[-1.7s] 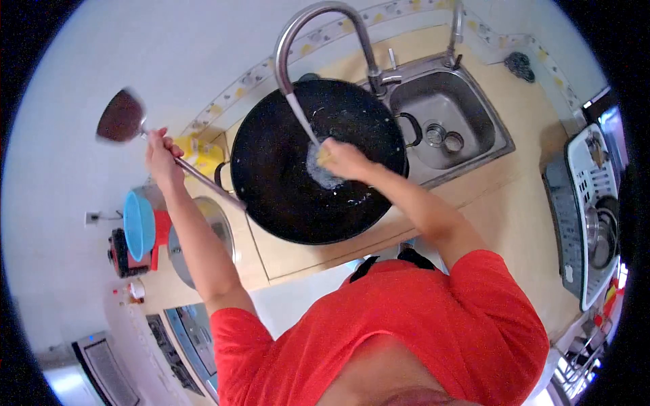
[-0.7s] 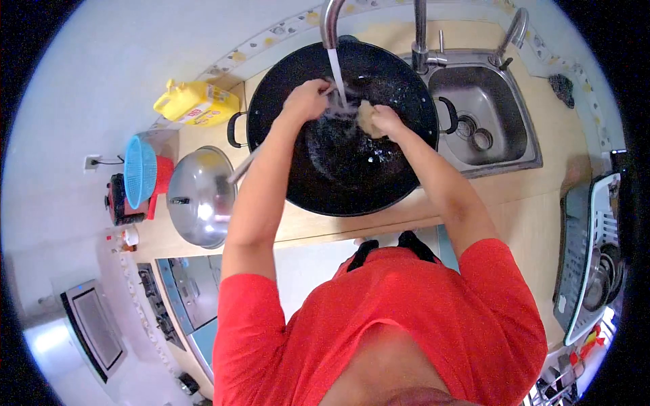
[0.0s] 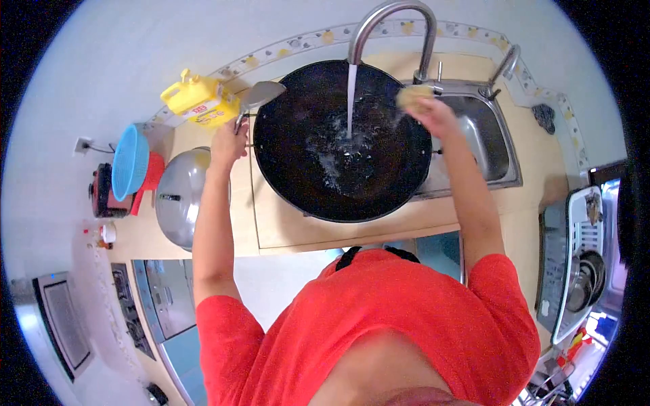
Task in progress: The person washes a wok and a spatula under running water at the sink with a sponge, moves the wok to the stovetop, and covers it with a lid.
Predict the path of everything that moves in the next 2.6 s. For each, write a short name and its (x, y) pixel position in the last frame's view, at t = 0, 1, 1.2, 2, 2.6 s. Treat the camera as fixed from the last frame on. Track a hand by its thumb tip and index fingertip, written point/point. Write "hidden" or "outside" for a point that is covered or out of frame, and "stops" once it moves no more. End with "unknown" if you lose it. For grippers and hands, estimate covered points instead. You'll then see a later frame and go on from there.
large black wok: (342, 141) (358, 173) (336, 184) (282, 112) (265, 109)
long metal spatula: (236, 132) (245, 159) (216, 148) (122, 68) (105, 48)
yellow sponge: (413, 97) (463, 127) stops
left hand: (247, 127)/(245, 124) (254, 138)/(256, 137) (227, 139)/(230, 137) (149, 20)/(152, 4) (138, 8)/(135, 5)
right hand: (418, 98)/(411, 93) (476, 159)/(474, 162) (456, 182)/(455, 186) (394, 119)/(393, 115) (442, 72)/(437, 73)

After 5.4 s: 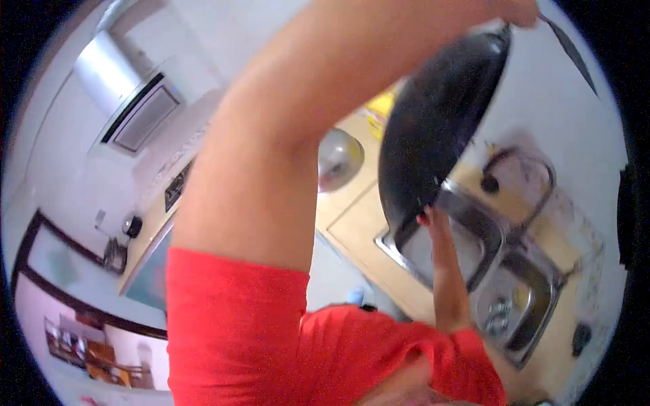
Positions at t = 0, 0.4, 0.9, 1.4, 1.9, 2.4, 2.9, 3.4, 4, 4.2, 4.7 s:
large black wok: (439, 127) (423, 152) (267, 151) (212, 189) (174, 188) (166, 183) stops
long metal spatula: (543, 20) outside (186, 112) (173, 213) (144, 220) (143, 213) (145, 212) (143, 210) (168, 185) (174, 191) (167, 190)
left hand: (522, 6)/outside (494, 27)/(490, 19) (184, 122)/(186, 114) (169, 204)/(169, 202) (142, 209)/(143, 209) (141, 203)/(141, 204) (144, 202)/(143, 204) (143, 202)/(142, 206) (160, 177)/(161, 175) (166, 178)/(167, 178) (162, 178)/(160, 181)
right hand: (424, 212)/(423, 214) (409, 228)/(413, 213) (369, 179)/(369, 180) (250, 139)/(249, 141) (190, 148)/(191, 150) (175, 148)/(178, 149) (171, 149)/(175, 149) (183, 175)/(182, 171) (185, 179)/(187, 175) stops

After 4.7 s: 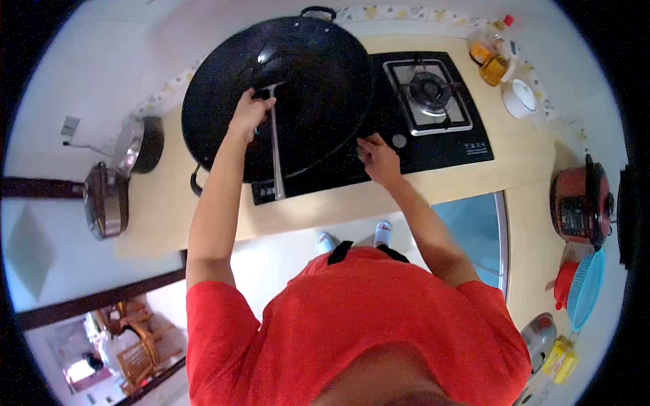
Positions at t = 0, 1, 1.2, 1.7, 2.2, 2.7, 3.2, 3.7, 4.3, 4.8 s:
long metal spatula: (275, 137) (277, 138) (277, 138) (277, 138) (277, 138) (259, 115) (376, 43) (313, 17) (357, 62) (284, 92)
left hand: (272, 100)/(253, 93) (255, 119)/(235, 106) (250, 124)/(233, 109) (222, 116)/(208, 73) (220, 165)/(218, 131) (193, 211)/(199, 199) (211, 184)/(210, 179) (211, 182)/(208, 180) (211, 181)/(209, 179) (218, 183)/(215, 181)
right hand: (365, 155)/(359, 141) (370, 159)/(359, 142) (370, 158)/(356, 144) (350, 34)/(361, 48) (286, 103)/(281, 90) (259, 103)/(257, 104) (390, 43)/(380, 45) (329, 14)/(320, 19) (372, 54)/(362, 67) (305, 91)/(287, 88)

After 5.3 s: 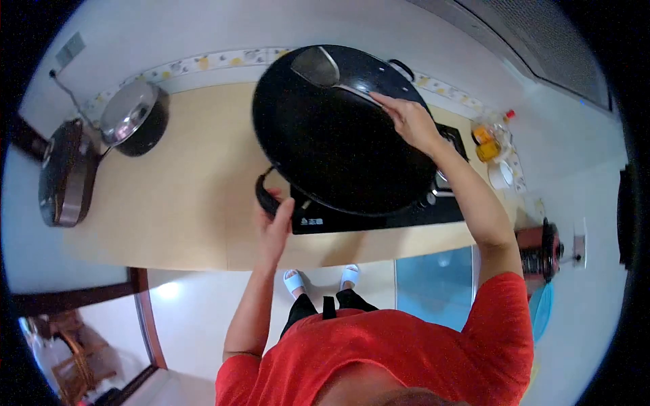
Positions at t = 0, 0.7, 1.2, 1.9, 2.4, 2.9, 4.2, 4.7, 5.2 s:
large black wok: (345, 130) (356, 121) (356, 121) (356, 121) (347, 129) (344, 131) (347, 128) (366, 121) (366, 121)
long metal spatula: (374, 99) (539, 352) outside (546, 273) (454, 146) (345, 111) (350, 77) (538, 242) outside
left hand: (289, 201)/(280, 192) (461, 297)/(457, 294) (497, 327)/(494, 323) (379, 273)/(378, 267) (279, 201)/(277, 196) (288, 198)/(282, 199) (292, 195)/(283, 195) (385, 242)/(386, 242) (498, 328)/(494, 328)
right hand: (390, 110)/(375, 95) (532, 362)/(539, 356) outside (546, 267)/(547, 252) (452, 149)/(441, 146) (352, 121)/(339, 106) (355, 91)/(345, 71) (535, 257)/(538, 238) outside

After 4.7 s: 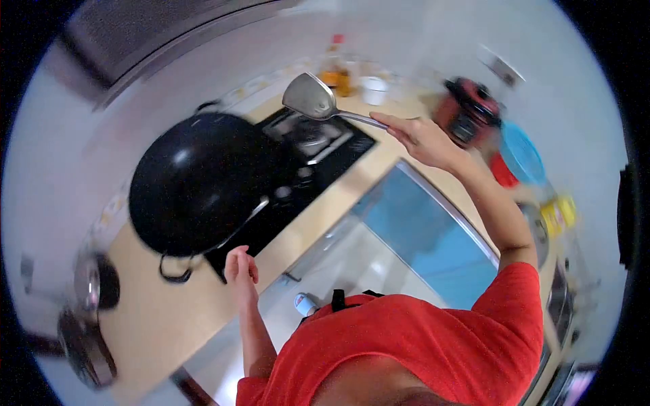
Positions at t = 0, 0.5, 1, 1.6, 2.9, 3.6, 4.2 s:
long metal spatula: (371, 121) (580, 270) (566, 286) (533, 206) (232, 253) (232, 253) hidden
domed steel wok lid: (533, 233) (533, 233) (533, 233) (533, 233) (422, 172) (187, 171) (252, 405)
left hand: (240, 252)/(247, 250) (465, 216)/(463, 219) (501, 223)/(499, 222) (506, 239)/(499, 233) (240, 307)/(213, 303) outside (433, 381)/(433, 378)
right hand: (393, 133)/(377, 116) (576, 270)/(575, 266) (574, 279)/(571, 281) (536, 218)/(539, 207) (466, 149)/(463, 134) (160, 138)/(151, 135) outside

